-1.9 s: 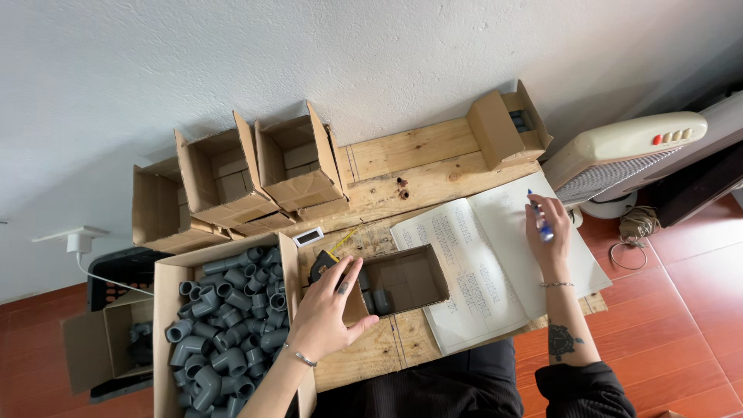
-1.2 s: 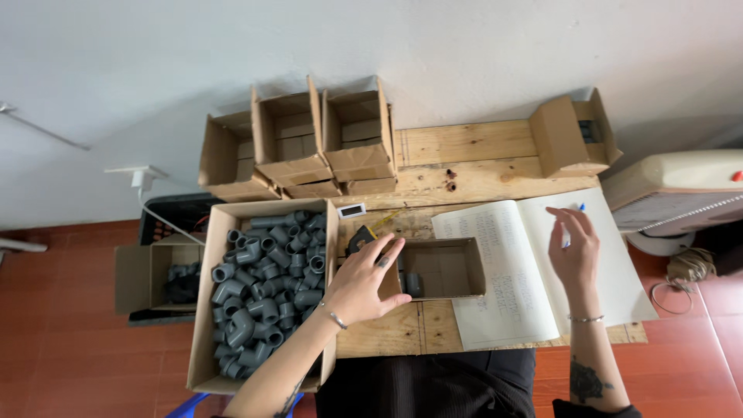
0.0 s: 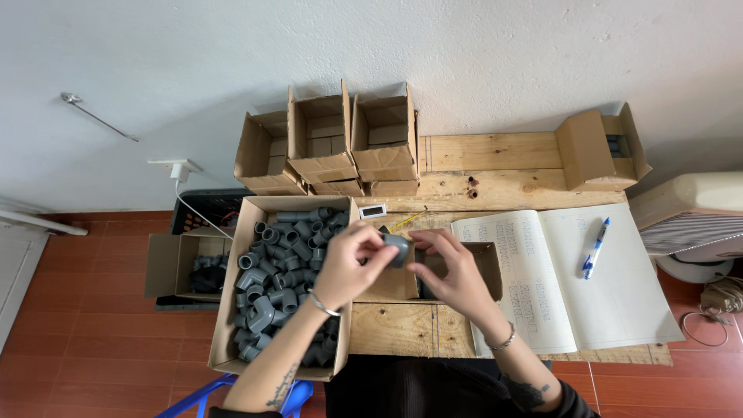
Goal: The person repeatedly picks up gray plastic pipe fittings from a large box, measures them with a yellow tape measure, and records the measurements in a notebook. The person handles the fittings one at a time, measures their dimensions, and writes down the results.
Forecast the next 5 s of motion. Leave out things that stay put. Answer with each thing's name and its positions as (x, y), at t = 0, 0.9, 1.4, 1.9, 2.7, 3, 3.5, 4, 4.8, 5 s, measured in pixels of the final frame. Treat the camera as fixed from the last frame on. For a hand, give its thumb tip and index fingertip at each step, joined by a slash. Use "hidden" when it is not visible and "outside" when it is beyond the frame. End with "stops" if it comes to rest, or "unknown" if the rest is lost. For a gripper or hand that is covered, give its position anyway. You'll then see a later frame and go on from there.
yellow and black tape measure: hidden (392, 237) (422, 274) (417, 280) stops
gray plastic elbow fitting: (395, 248) (453, 236) (462, 228) (459, 228) (460, 228) (460, 228) (460, 227) (465, 222) stops
left hand: (395, 251)/(384, 250) (391, 257)/(395, 222) (426, 302)/(430, 251) (419, 306)/(430, 261) stops
right hand: (407, 265)/(410, 237) (449, 243)/(459, 222) (457, 236)/(466, 215) (456, 238)/(460, 217) (457, 238)/(462, 218) (457, 238)/(462, 218) (456, 236)/(461, 217) (463, 232)/(461, 222) stops

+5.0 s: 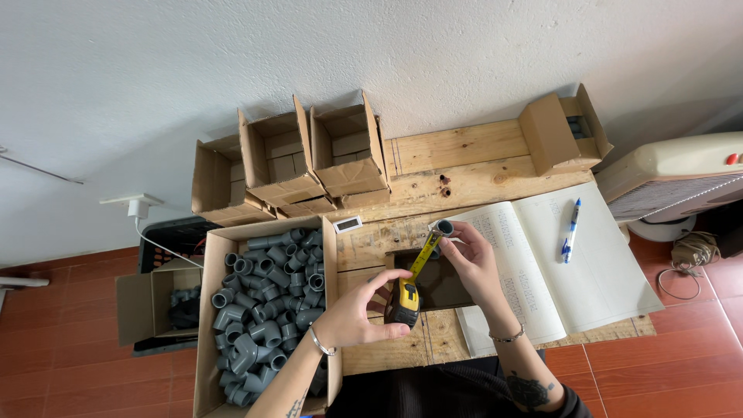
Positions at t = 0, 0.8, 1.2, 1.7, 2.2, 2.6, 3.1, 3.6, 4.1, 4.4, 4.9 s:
gray plastic elbow fitting: (442, 230) (446, 230) (448, 230) (448, 230) (448, 230) (449, 230) (452, 230) (429, 238) stops
right hand: (442, 240)/(439, 229) (449, 235)/(442, 229) (455, 231)/(449, 234) (455, 232)/(451, 239) (455, 232)/(451, 240) (454, 233)/(452, 239) (455, 234)/(464, 232) (446, 239)/(435, 218) stops

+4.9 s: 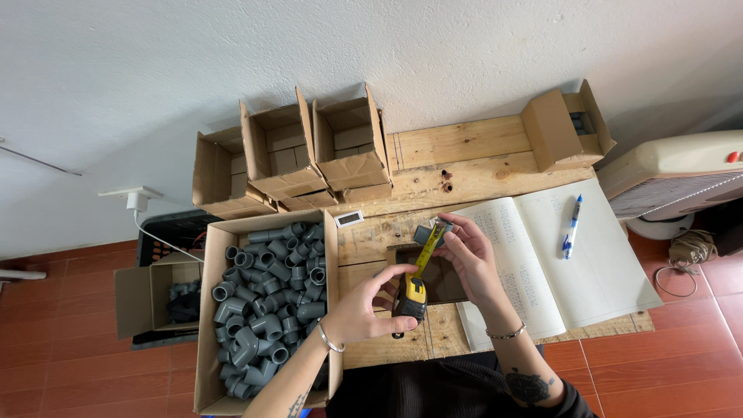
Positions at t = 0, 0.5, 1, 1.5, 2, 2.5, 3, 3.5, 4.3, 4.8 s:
gray plastic elbow fitting: (430, 233) (429, 233) (442, 228) (437, 228) (437, 228) (437, 228) (437, 228) (442, 230) stops
left hand: (416, 325)/(419, 273) (415, 325)/(420, 273) (418, 320)/(417, 265) (419, 318)/(413, 258) (420, 317)/(414, 257) (419, 317)/(415, 257) (420, 317)/(414, 257) (418, 319)/(418, 260) (421, 330)/(424, 268) (421, 330)/(423, 268)
right hand: (447, 235)/(438, 216) (447, 235)/(439, 217) (448, 236)/(449, 216) (439, 241)/(442, 227) (439, 241)/(442, 225) (439, 242)/(442, 226) (439, 242)/(442, 226) (454, 234)/(442, 220) (462, 227)/(437, 220) (462, 226)/(436, 219)

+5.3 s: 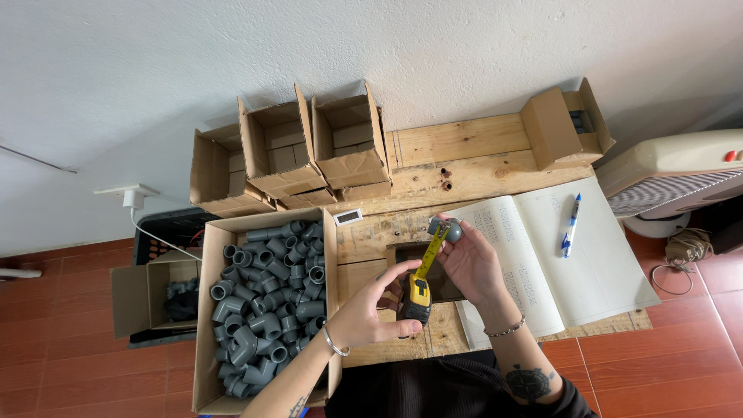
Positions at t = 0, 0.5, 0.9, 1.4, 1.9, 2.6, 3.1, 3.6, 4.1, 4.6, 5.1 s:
yellow and black tape measure: (414, 300) (414, 298) (414, 298) (414, 298) (415, 298) (411, 294) (363, 255) (368, 255) (360, 255) stops
gray plastic elbow fitting: (446, 230) (432, 224) (432, 224) (433, 223) (433, 223) (437, 224) (441, 237) (428, 255) (426, 265) (415, 257) (409, 266)
left hand: (421, 327)/(423, 265) (421, 325)/(423, 265) (420, 325)/(422, 263) (421, 325)/(423, 264) (420, 324)/(423, 264) (416, 322)/(418, 260) (379, 272)/(372, 235) (379, 277)/(373, 241) (407, 286)/(406, 259) (401, 293)/(400, 254) (400, 293)/(400, 251)
right hand: (462, 223)/(438, 217) (450, 232)/(438, 219) (448, 234)/(438, 219) (449, 234)/(439, 219) (450, 234)/(439, 219) (455, 230)/(441, 221) (466, 234)/(447, 230) (429, 276)/(435, 249) (423, 275)/(432, 261) (413, 264)/(428, 279) (416, 266)/(420, 267)

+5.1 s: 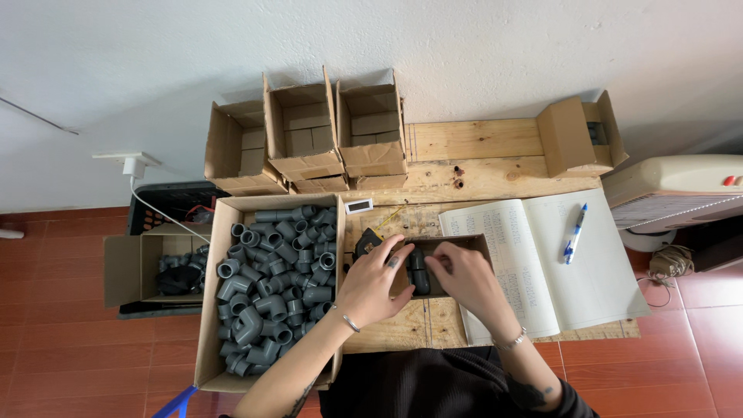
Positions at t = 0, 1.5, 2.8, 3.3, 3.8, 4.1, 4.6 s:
blue and white pen: (575, 233) (608, 228) (571, 236) stops
gray plastic elbow fitting: hidden hidden hidden hidden hidden (302, 223) (441, 238)
left hand: (412, 286)/(415, 245) (419, 284)/(414, 238) (424, 283)/(417, 237) (380, 259)/(377, 232) (289, 234)/(280, 233) (305, 226)/(295, 229) (403, 243)/(403, 230)
right hand: (429, 261)/(432, 262) (586, 218)/(583, 219) (598, 243)/(578, 218) (601, 239)/(586, 221) (512, 233)/(498, 223) (454, 246)/(441, 241) (432, 250)/(437, 220)

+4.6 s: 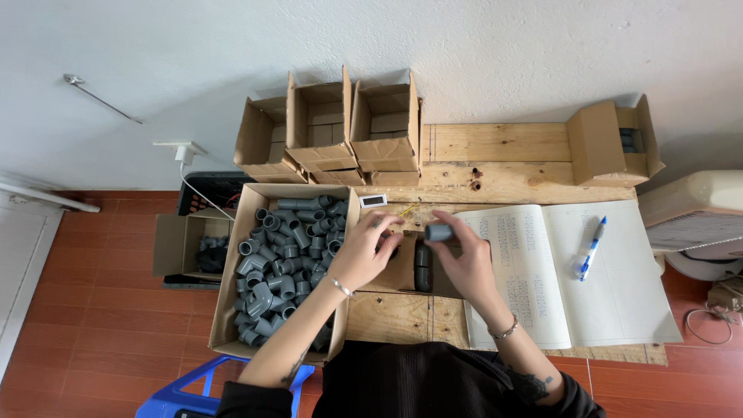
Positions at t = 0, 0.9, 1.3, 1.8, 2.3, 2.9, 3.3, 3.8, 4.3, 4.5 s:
yellow and black tape measure: (384, 240) (398, 248) (418, 280) stops
gray plastic elbow fitting: (438, 232) (461, 231) (460, 221) (457, 224) (457, 224) (457, 224) (456, 222) (463, 213) stops
left hand: (400, 234)/(402, 222) (411, 269)/(414, 222) (421, 302)/(434, 253) stops
right hand: (428, 243)/(435, 214) (452, 239)/(467, 220) (456, 232)/(461, 209) (454, 233)/(459, 212) (454, 233)/(459, 212) (453, 233)/(459, 211) (452, 231)/(455, 212) (462, 222)/(461, 216) stops

